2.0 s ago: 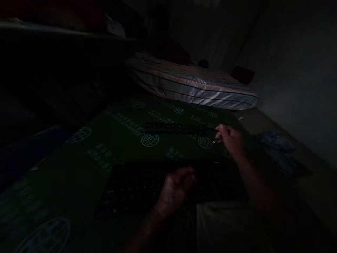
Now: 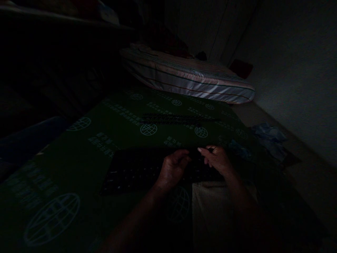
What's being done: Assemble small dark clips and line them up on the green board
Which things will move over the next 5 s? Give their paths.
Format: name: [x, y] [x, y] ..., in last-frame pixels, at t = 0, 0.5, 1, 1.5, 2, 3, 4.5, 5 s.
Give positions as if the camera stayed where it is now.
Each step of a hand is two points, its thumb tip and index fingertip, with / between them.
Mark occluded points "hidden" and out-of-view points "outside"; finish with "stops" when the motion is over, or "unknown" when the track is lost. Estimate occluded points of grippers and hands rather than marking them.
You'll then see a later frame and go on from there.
black-handled wire keycap puller: [211, 150] [211, 152] [215, 152] [212, 151] [217, 151] [227, 149] [212, 127] [211, 125]
small black keycap: hidden hidden hidden hidden hidden [200, 155] [202, 126] [200, 124]
left hand: [188, 158]/[191, 154] [190, 160]/[193, 155] [192, 162]/[196, 160] [197, 162]/[199, 159] [202, 162]/[200, 157] [198, 157]/[200, 157] [191, 155]/[192, 151] [191, 157]/[192, 152]
right hand: [199, 149]/[203, 156] [200, 152]/[203, 157] [204, 150]/[206, 155] [201, 151]/[203, 156] [205, 151]/[207, 156] [220, 142]/[214, 138] [202, 128]/[201, 126] [200, 127]/[199, 124]

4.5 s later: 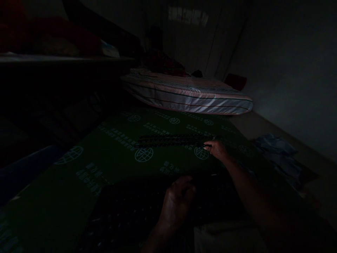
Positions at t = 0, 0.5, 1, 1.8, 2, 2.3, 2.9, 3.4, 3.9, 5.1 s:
black-handled wire keycap puller: [215, 145] [214, 143] [213, 143] [214, 143] [213, 143] [213, 143] [219, 142] [230, 163] [231, 181] [218, 181]
right hand: [204, 148]/[203, 145] [202, 146]/[200, 142] [201, 145]/[200, 142] [201, 145]/[200, 141] [201, 144]/[200, 141] [201, 144]/[200, 141] [207, 136]/[207, 135] [218, 155]/[214, 156] [217, 183]/[220, 184] [206, 182]/[210, 184]

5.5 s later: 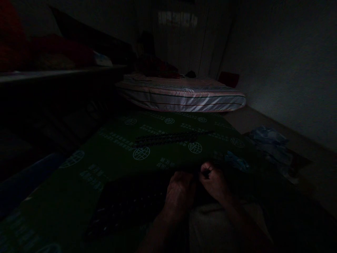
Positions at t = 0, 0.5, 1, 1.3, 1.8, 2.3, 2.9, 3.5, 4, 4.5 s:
black-handled wire keycap puller: [206, 173] [206, 174] [208, 174] [210, 172] [212, 173] [212, 175] [209, 176] [205, 177] [210, 141] [206, 138]
small black keycap: hidden hidden hidden hidden hidden [193, 174] [192, 172] [193, 170] [201, 141] [198, 139]
left hand: [190, 183]/[194, 180] [195, 179]/[200, 174] [195, 178]/[200, 173] [196, 177]/[201, 172] [193, 175]/[199, 177] [192, 177]/[198, 174] [190, 178]/[195, 169] [192, 174]/[192, 172] [192, 175]/[194, 172] [192, 177]/[197, 175]
right hand: [200, 173]/[201, 174] [202, 173]/[202, 174] [203, 173]/[203, 175] [203, 171]/[204, 173] [201, 172]/[199, 176] [202, 174]/[194, 174] [208, 170]/[206, 183] [196, 177]/[190, 173] [203, 143]/[200, 140] [200, 141]/[197, 139]

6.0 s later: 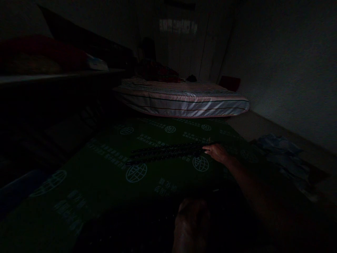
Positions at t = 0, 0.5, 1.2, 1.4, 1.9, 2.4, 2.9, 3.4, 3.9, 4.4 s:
black-handled wire keycap puller: [212, 149] [213, 149] [231, 153] [241, 173] [234, 196] [228, 201] [222, 198] [224, 203] [228, 204] [229, 203]
left hand: [203, 212]/[209, 210] [203, 212]/[209, 209] [204, 209]/[208, 202] [203, 206]/[207, 201] [204, 205]/[208, 200] [205, 207]/[210, 202] [205, 210]/[211, 206] [212, 215]/[213, 210] [211, 210]/[214, 208] [213, 209]/[214, 210]
right hand: [206, 152]/[201, 149] [206, 152]/[201, 149] [218, 151]/[213, 146] [224, 169]/[219, 167] [221, 200]/[221, 200] [217, 205]/[216, 207] [215, 199]/[215, 202] [221, 202]/[218, 204] [222, 203]/[221, 207] [222, 203]/[221, 206]

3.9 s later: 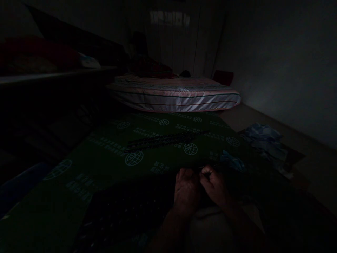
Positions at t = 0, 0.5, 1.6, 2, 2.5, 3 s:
black-handled wire keycap puller: [207, 175] [208, 175] [213, 173] [217, 174] [224, 170] [218, 216]
small black keycap: hidden hidden hidden [193, 174] [203, 221] [202, 211]
left hand: [195, 182]/[198, 181] [196, 181]/[198, 183] [194, 178]/[199, 177] [189, 180]/[194, 177] [201, 233]/[204, 228] [199, 223]/[199, 216]
right hand: [203, 175]/[202, 178] [203, 175]/[202, 178] [204, 173]/[204, 175] [208, 172]/[205, 172] [219, 168]/[215, 165] [207, 221]/[201, 213]

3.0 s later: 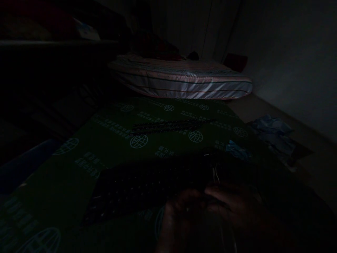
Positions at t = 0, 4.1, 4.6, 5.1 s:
black-handled wire keycap puller: [221, 200] [210, 126] [219, 123] [236, 142]
small black keycap: [205, 195] [203, 124] stops
right hand: [209, 204]/[203, 196] [207, 128]/[202, 125] [211, 121]/[208, 120] [223, 142]/[222, 147]

